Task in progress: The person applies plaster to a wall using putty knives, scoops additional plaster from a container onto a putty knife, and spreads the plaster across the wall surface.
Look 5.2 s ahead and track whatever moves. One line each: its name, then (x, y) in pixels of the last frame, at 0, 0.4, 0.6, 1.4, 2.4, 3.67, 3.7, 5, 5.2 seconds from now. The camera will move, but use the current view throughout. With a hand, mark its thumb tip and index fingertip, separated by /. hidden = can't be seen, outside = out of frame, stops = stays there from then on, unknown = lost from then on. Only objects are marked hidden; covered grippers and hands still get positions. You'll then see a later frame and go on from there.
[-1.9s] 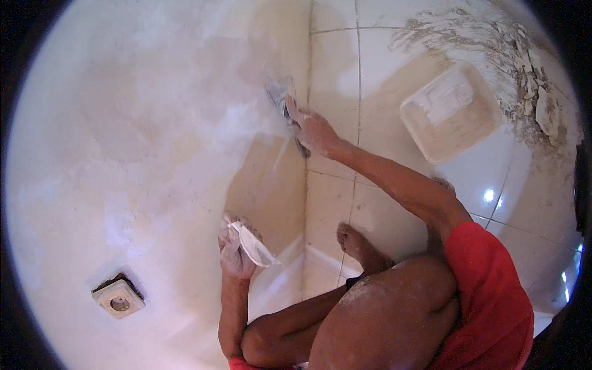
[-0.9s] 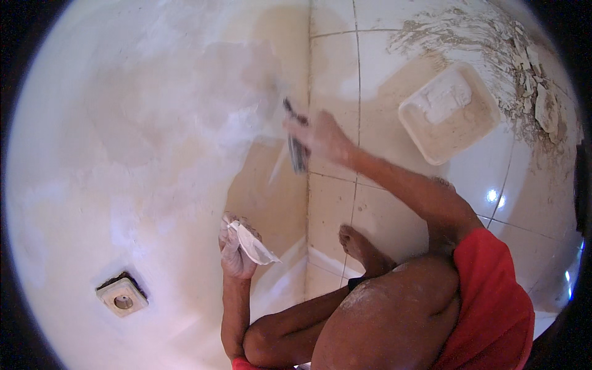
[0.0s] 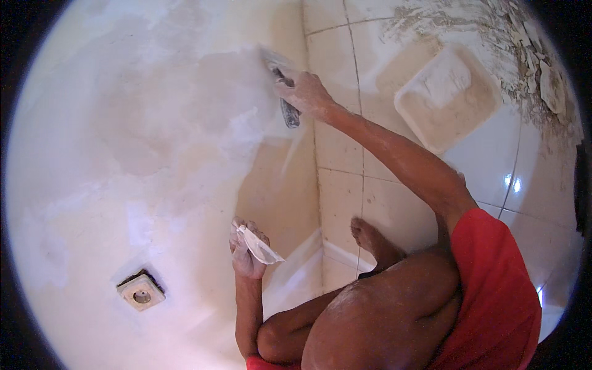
putty knife with dark handle: (282, 81) (278, 122) (280, 71) (269, 68) (278, 123) (298, 89) (298, 88) (306, 63) (299, 37)
right hand: (277, 89)/(282, 76) (277, 128)/(278, 114) (273, 77)/(281, 82) (288, 84)/(271, 64) (290, 138)/(282, 113) (297, 91)/(296, 78) (299, 91)/(299, 81) (310, 72)/(310, 66) (297, 48)/(302, 47)

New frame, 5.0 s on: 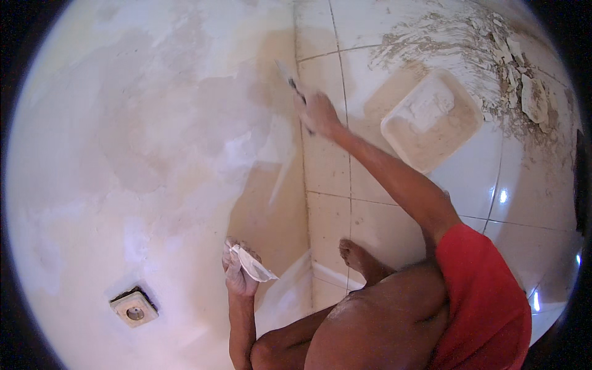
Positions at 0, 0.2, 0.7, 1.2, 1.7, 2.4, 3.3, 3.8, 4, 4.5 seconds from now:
putty knife with dark handle: (295, 90) (290, 64) (317, 116) (296, 140) (305, 195) (306, 161) (284, 162) (358, 146) (354, 67) (294, 157)
wide plaster-covered scraper blade: (252, 264) (250, 265) (255, 255) (258, 242) (246, 229) (226, 233) (217, 237) (212, 266) (208, 285) (219, 311)
left hand: (232, 250)/(233, 245) (232, 254)/(232, 245) (233, 249)/(234, 240) (235, 241)/(236, 234) (225, 234)/(228, 230) (206, 242)/(205, 240) (194, 249)/(196, 246) (186, 281)/(183, 257) (182, 304)/(177, 272) (206, 327)/(193, 302)
right hand: (299, 99)/(299, 92) (287, 75)/(292, 73) (310, 112)/(309, 101) (299, 155)/(295, 139) (340, 206)/(317, 188) (318, 176)/(310, 161) (276, 165)/(278, 173) (366, 155)/(356, 148) (358, 86)/(359, 90) (289, 164)/(298, 135)

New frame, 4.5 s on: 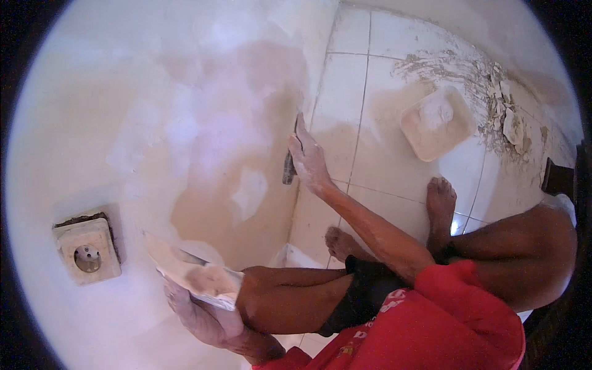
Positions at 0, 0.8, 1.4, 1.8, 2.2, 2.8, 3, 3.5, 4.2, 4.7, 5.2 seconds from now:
putty knife with dark handle: (296, 134) (303, 133) (262, 156) (263, 142) (288, 130) (288, 130) (255, 162) (322, 87) (324, 120) (310, 137) (287, 150)
wide plaster-covered scraper blade: (196, 273) (213, 272) (219, 260) (222, 270) (223, 267) (225, 269) (221, 274) (226, 282) (223, 285) (193, 241) (217, 225)
left hand: (176, 292)/(165, 256) (182, 280)/(175, 252) (186, 261)/(183, 239) (191, 278)/(182, 252) (193, 275)/(182, 245) (194, 275)/(185, 248) (191, 279)/(181, 253) (188, 282)/(184, 263) (181, 282)/(180, 270) (180, 237)/(182, 206) (187, 202)/(203, 183)
right hand: (291, 139)/(304, 116) (301, 126)/(297, 133) (264, 167)/(270, 141) (263, 161)/(270, 132) (284, 131)/(281, 133) (281, 142)/(286, 129) (261, 170)/(263, 145) (319, 93)/(316, 86) (322, 132)/(324, 116) (309, 146)/(312, 130) (289, 170)/(294, 147)

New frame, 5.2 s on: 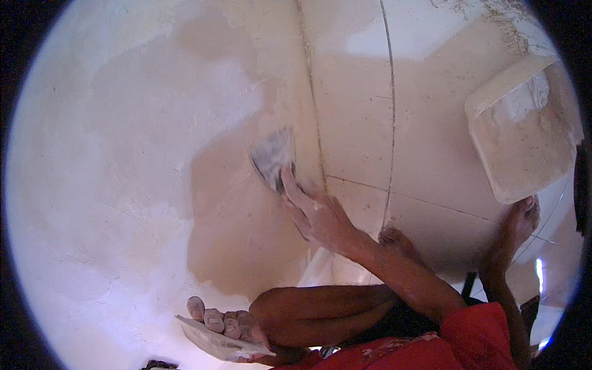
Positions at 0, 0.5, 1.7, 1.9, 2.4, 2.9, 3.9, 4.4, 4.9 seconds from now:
putty knife with dark handle: (281, 174) (293, 107) (225, 231) (286, 172) (209, 258) (304, 211) (374, 98) (308, 44) (309, 146)
wide plaster-covered scraper blade: (222, 341) (203, 351) (212, 354) (218, 341) (196, 346) (202, 300) (252, 226) (312, 222) (286, 238)
left hand: (187, 327)/(189, 305) (182, 343)/(176, 323) (203, 367)/(180, 347) (199, 358)/(183, 332) (185, 364)/(175, 335) (189, 313)/(182, 293) (231, 259)/(227, 239) (283, 241)/(281, 221) (257, 256)/(259, 238)
right hand: (294, 202)/(291, 166) (287, 126)/(295, 112) (235, 246)/(228, 198) (271, 179)/(274, 179) (218, 272)/(200, 228) (305, 230)/(297, 187) (386, 131)/(375, 108) (303, 59)/(305, 41) (321, 161)/(317, 128)

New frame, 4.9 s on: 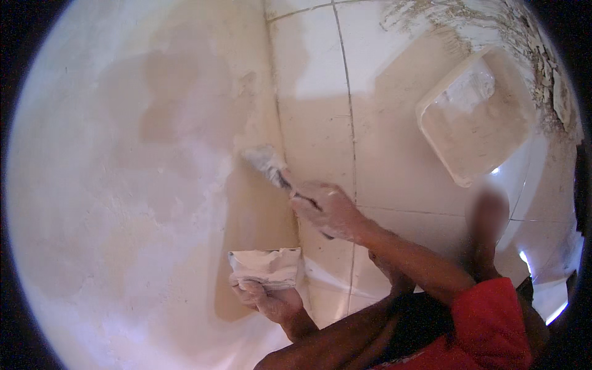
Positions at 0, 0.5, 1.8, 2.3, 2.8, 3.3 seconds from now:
putty knife with dark handle: (282, 182) (293, 106) (295, 69) (287, 152) (260, 84) (288, 48)
wide plaster-covered scraper blade: (265, 268) (274, 266) (285, 267) (286, 265) (290, 265) (295, 263)
left hand: (240, 286)/(240, 270) (252, 281)/(248, 268) (260, 285)/(257, 272) (264, 282)/(260, 268) (267, 280)/(263, 266) (271, 280)/(268, 268)
right hand: (293, 195)/(289, 165) (299, 116)/(293, 105) (291, 66)/(290, 70) (299, 158)/(292, 139) (267, 99)/(268, 72) (284, 58)/(283, 59)

